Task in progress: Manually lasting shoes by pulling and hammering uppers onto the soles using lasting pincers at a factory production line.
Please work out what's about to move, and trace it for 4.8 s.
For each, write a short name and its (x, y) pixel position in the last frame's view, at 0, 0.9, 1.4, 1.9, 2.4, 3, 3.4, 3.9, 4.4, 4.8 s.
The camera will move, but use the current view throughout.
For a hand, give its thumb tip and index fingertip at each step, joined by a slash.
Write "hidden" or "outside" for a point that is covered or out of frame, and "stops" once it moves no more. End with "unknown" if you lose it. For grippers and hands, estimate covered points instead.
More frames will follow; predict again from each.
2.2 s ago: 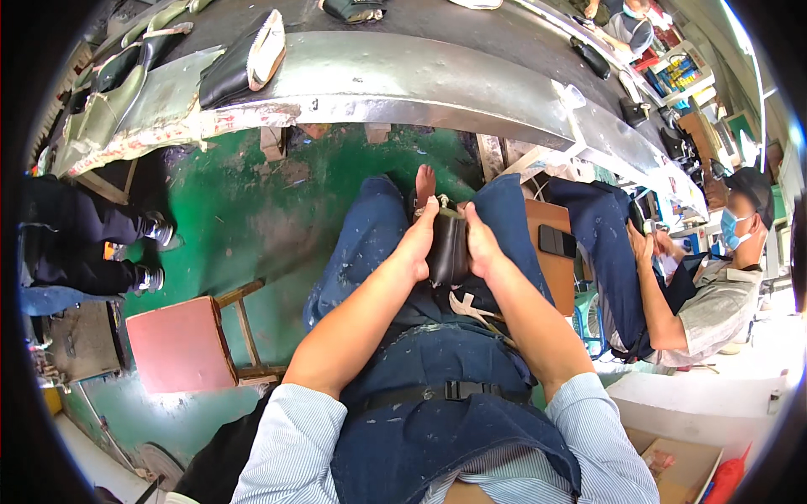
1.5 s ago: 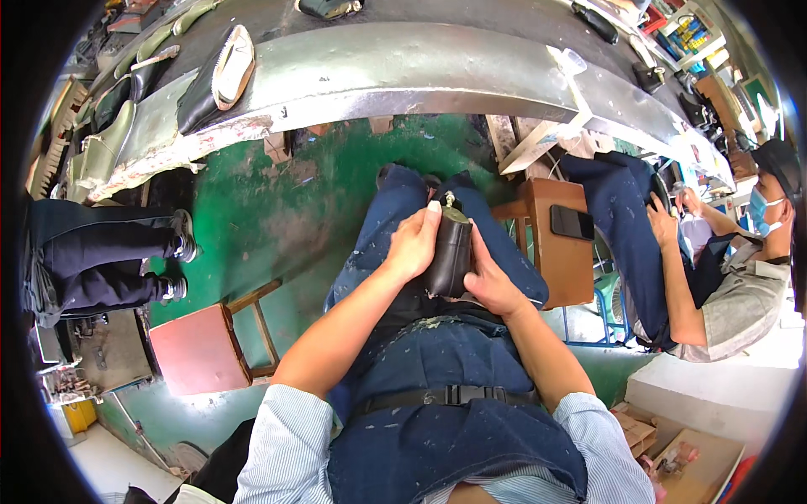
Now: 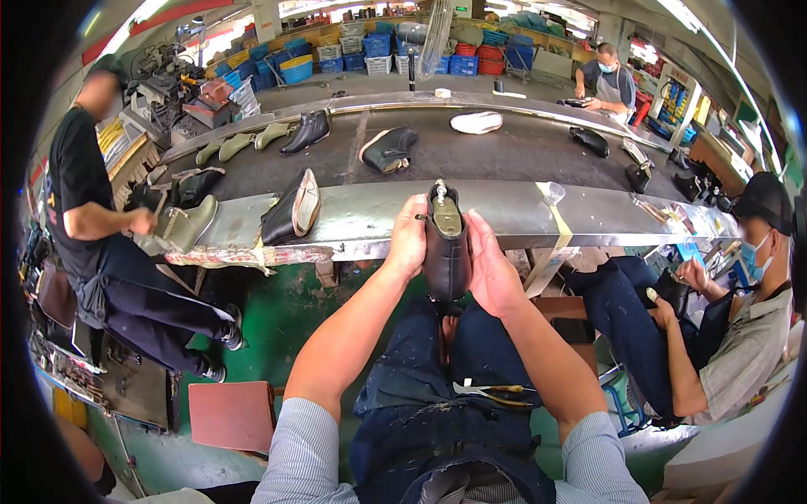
black ankle boot on a last: (446, 246) (444, 146) (464, 152) stops
black ankle boot on a last: (291, 208) (291, 208) (291, 208) (300, 203) (314, 245) (417, 363) (415, 359) (397, 363) (398, 362) (405, 352)
metal lasting pincers: (492, 392) (476, 393) (474, 387) (482, 394) (515, 378) (450, 349) (425, 311) (398, 313) (407, 307) (444, 368)
left hand: (419, 195)/(439, 197) (422, 153)/(417, 146) (293, 220)/(276, 199) (297, 238)/(265, 214) (310, 277)/(302, 220) (426, 355)/(412, 319) (411, 338)/(401, 318) (386, 337)/(375, 326) (399, 345)/(389, 318) (405, 351)/(395, 316)
right hand: (490, 230)/(464, 213) (494, 408)/(499, 399) (492, 401)/(493, 393) (497, 418)/(506, 399) (517, 410)/(517, 390) (442, 381)/(444, 367) (423, 339)/(429, 321) (410, 340)/(406, 321) (415, 338)/(413, 322) (461, 393)/(452, 389)

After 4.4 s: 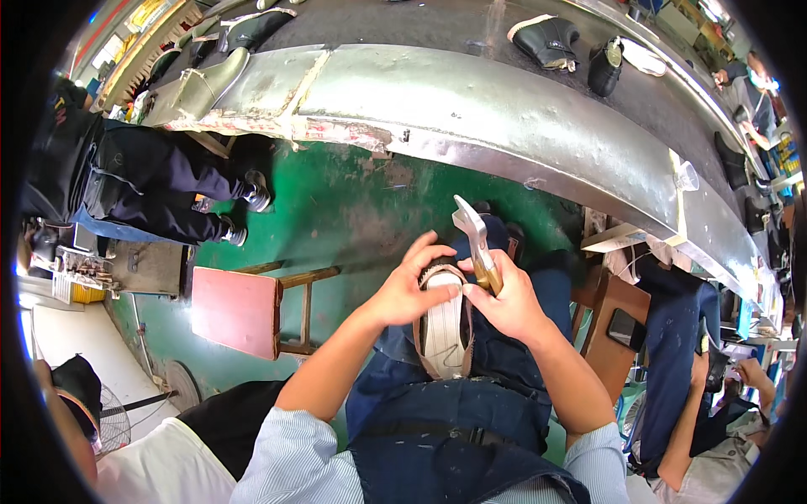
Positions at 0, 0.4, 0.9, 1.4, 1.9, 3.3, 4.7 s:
black ankle boot on a last: (443, 321) (456, 318) (457, 319) (463, 322) (461, 321) (523, 327) (521, 331)
metal lasting pincers: (478, 246) (494, 345) (495, 324) (496, 328) (505, 299) (542, 364) (539, 337)
left hand: (449, 291)/(447, 249) (456, 308)/(457, 254) (457, 297)/(466, 261) (467, 299)/(471, 262) (463, 296)/(470, 255) (508, 357)/(499, 307) (483, 306)/(502, 315)
right hand: (472, 289)/(477, 266) (501, 384)/(491, 369) (499, 352)/(498, 342) (510, 359)/(513, 346) (506, 331)/(508, 317) (549, 392)/(551, 368) (553, 361)/(560, 354)

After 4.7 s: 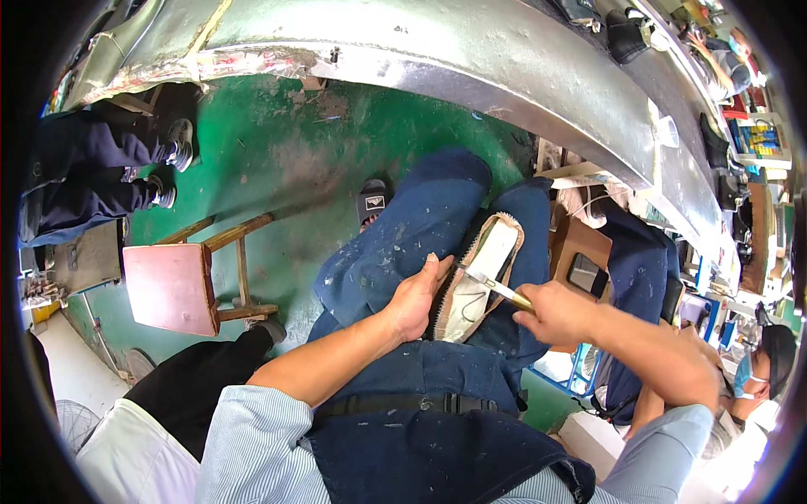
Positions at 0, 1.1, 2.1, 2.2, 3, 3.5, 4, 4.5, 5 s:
black ankle boot on a last: (477, 277) (469, 272) (471, 275) (470, 273) (469, 273) (474, 276) (473, 274) (486, 263) (470, 269)
metal lasting pincers: (499, 289) (506, 275) (506, 247) (505, 247) (478, 315) (487, 331) (492, 299) (520, 309) (514, 326)
left hand: (434, 253)/(455, 259) (468, 263)/(451, 234) (465, 280)/(481, 249) (460, 273)/(462, 240) (473, 271)/(455, 251) (461, 297)/(444, 261) (455, 307)/(443, 257) (452, 306)/(455, 240) (504, 201)/(484, 216)
right hand: (517, 317)/(523, 307) (521, 304)/(528, 280) (515, 268)/(512, 276) (513, 271)/(510, 279) (500, 339)/(502, 312) (501, 356)/(488, 358) (492, 326)/(494, 323) (521, 328)/(502, 324) (505, 355)/(499, 344)

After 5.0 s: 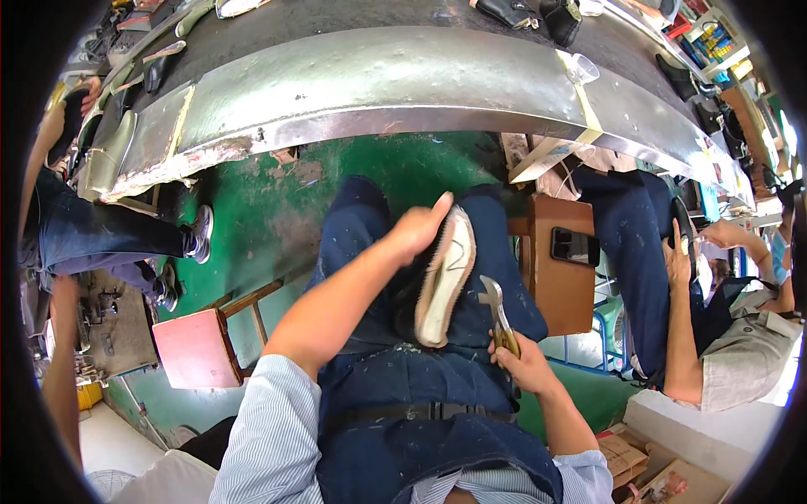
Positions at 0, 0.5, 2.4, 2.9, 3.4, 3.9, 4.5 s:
black ankle boot on a last: (439, 275) (458, 274) (460, 253) (458, 263) (454, 265) (458, 268) (464, 273)
metal lasting pincers: (499, 318) (493, 303) (485, 275) (483, 237) (500, 274) (474, 316) (488, 335)
left hand: (444, 202)/(441, 224) (433, 257)/(435, 243) (448, 279)/(449, 234) (456, 273)/(470, 244) (456, 272)/(431, 231) (460, 273)/(445, 237) (461, 287)/(435, 240)
right hand: (497, 348)/(492, 340) (510, 332)/(508, 298) (487, 301)/(487, 303) (501, 252)/(506, 272) (505, 305)/(511, 313) (494, 346)/(491, 318) (494, 354)/(497, 352)

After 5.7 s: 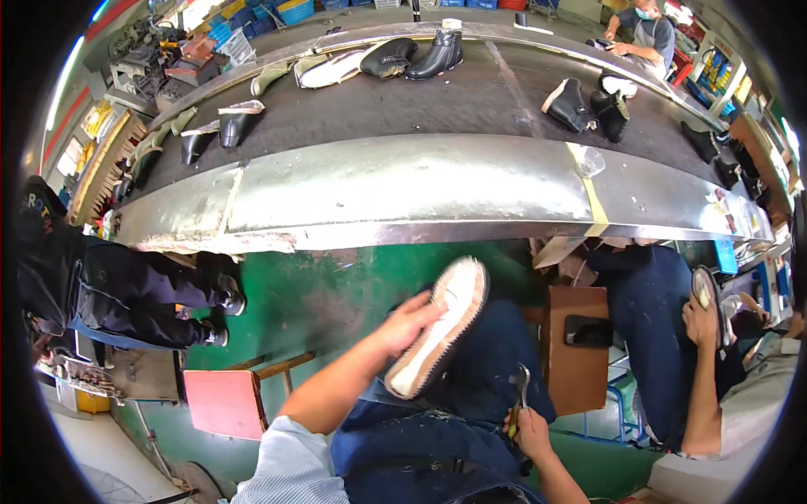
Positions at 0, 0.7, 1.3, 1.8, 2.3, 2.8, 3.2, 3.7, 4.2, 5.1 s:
black ankle boot on a last: (436, 328) (379, 110) (392, 108) stops
black ankle boot on a last: (332, 67) (332, 67) (332, 67) (324, 86) (319, 305) (448, 358) (436, 367) (422, 375) (423, 371) (440, 359)
metal lasting pincers: (520, 397) (499, 352) (492, 334) (486, 319) (492, 364) (501, 374) (474, 381) (460, 376) (453, 366) (474, 340)
left hand: (442, 302)/(445, 291) (426, 120)/(404, 115) (327, 80)/(301, 64) (319, 91)/(307, 109) (341, 336)/(331, 303) (453, 339)/(432, 316) (429, 327)/(437, 304) (417, 351)/(417, 313) (414, 339)/(413, 309) (422, 376)/(416, 336)
right hand: (522, 409)/(509, 415) (509, 357)/(495, 374) (510, 363)/(507, 373) (498, 328)/(494, 349) (490, 388)/(488, 388) (491, 399)/(488, 393) (471, 414)/(468, 404) (465, 409)/(463, 400) (472, 392)/(471, 375) (461, 377)/(464, 365)

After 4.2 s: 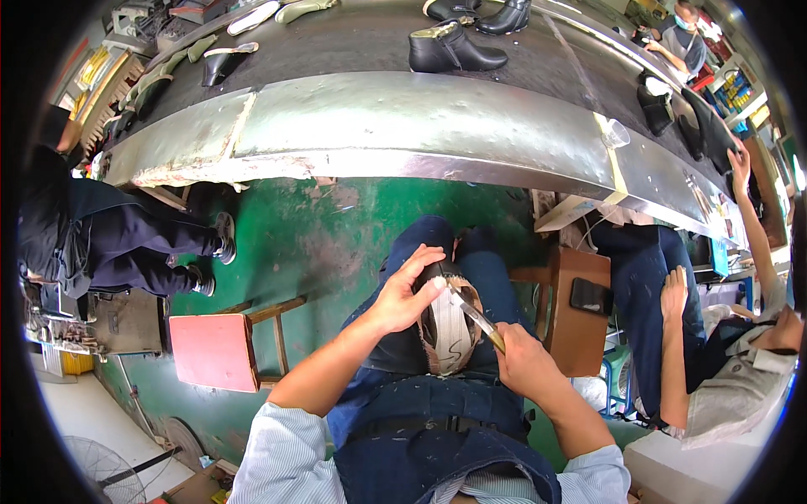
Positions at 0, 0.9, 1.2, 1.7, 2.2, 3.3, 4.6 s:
black ankle boot on a last: (448, 321) (457, 310) (479, 309) (470, 310) (473, 306) (479, 302) (480, 295)
metal lasting pincers: (478, 318) (494, 293) (516, 299) (542, 329) (505, 337) (497, 320) (525, 274)
left hand: (441, 285)/(442, 253) (438, 327)/(433, 284) (462, 358)/(448, 303) (505, 273)/(491, 246) (454, 286)/(466, 284) (456, 302)/(455, 289) (471, 294)/(481, 270)
right hand: (496, 347)/(497, 329) (478, 330)/(480, 319) (492, 335)/(492, 314) (532, 357)/(528, 344) (509, 366)/(503, 359) (510, 341)/(513, 332) (528, 289)/(519, 304)

